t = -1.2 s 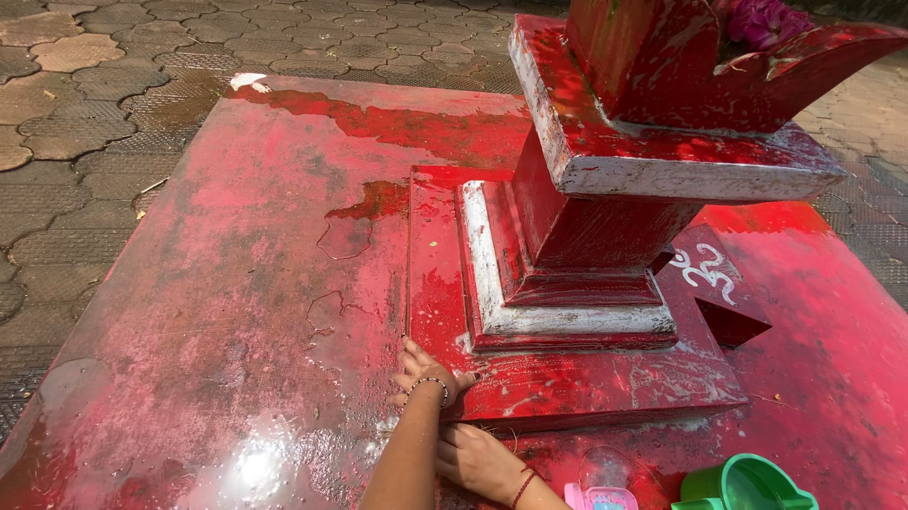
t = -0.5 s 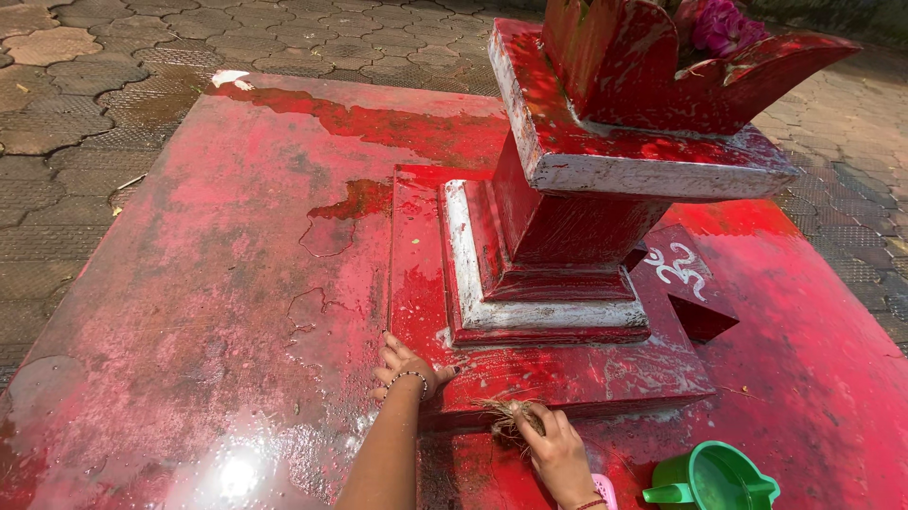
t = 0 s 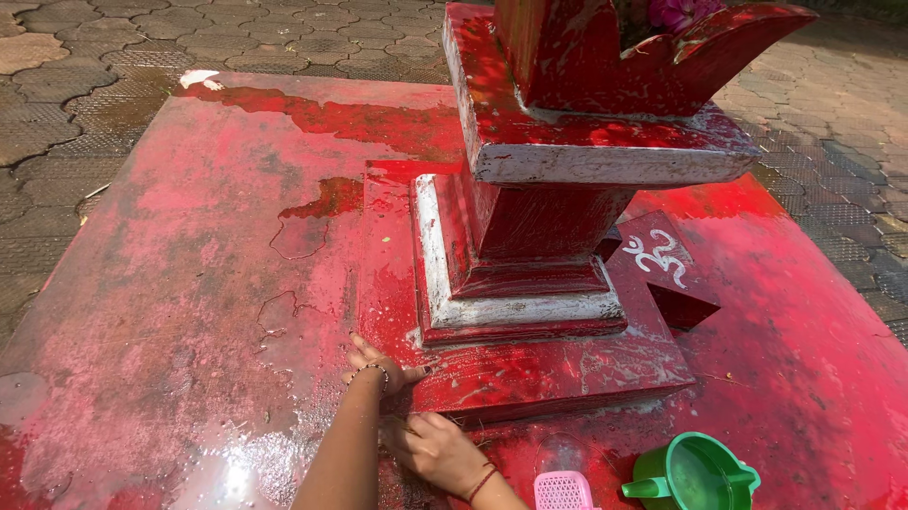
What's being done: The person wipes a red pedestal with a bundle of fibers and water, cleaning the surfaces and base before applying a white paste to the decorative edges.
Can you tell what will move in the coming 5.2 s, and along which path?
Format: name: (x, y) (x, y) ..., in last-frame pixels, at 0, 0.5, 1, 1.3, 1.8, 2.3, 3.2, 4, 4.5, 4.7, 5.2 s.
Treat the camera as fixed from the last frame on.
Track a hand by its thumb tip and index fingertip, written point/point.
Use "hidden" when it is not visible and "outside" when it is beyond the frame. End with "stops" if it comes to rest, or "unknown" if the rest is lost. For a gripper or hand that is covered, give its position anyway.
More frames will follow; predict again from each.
bundle of brown fibers: (487, 417) (489, 418) (491, 419) (512, 439) (538, 461) (517, 475) (483, 475) (497, 425) (592, 453) (584, 470) (543, 497)
pink plastic soap box: (563, 494) (563, 494) (563, 494) (563, 494) (563, 494) (563, 494) (563, 494) (563, 494) outside outside outside
left hand: (432, 372)/(351, 339) (427, 371)/(349, 338) (422, 369)/(341, 333) (425, 367)/(392, 350) (527, 428)/(534, 423) (535, 444)/(532, 443) (463, 382)/(476, 377) (444, 392)/(442, 389) outside/(577, 487) (571, 506)/(515, 450) (503, 471)/(489, 485)
right hand: (409, 454)/(397, 443) (390, 455)/(376, 441) (516, 439)/(498, 415) (524, 420)/(526, 396) (560, 443)/(553, 429) (730, 475)/(713, 460) (494, 431)/(483, 430) (495, 435)/(506, 401) (605, 457)/(608, 433) (595, 480)/(600, 455) outside/(541, 500)

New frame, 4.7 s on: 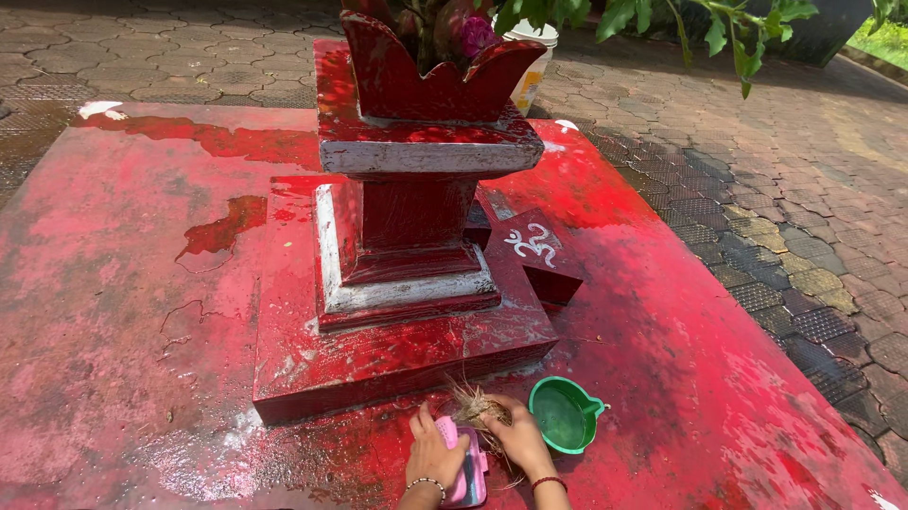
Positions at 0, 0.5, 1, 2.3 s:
bundle of brown fibers: (477, 411) (447, 440) (443, 446) (386, 419)
pink plastic soap box: (463, 462) (434, 461) (437, 467) (451, 467)
left hand: (465, 440)/(420, 405) (410, 423)/(402, 441) (413, 437)/(405, 438) (326, 405)/(316, 389)
right hand: (484, 417)/(491, 397) (460, 468)/(446, 444) (456, 509)/(446, 448) (395, 407)/(383, 393)

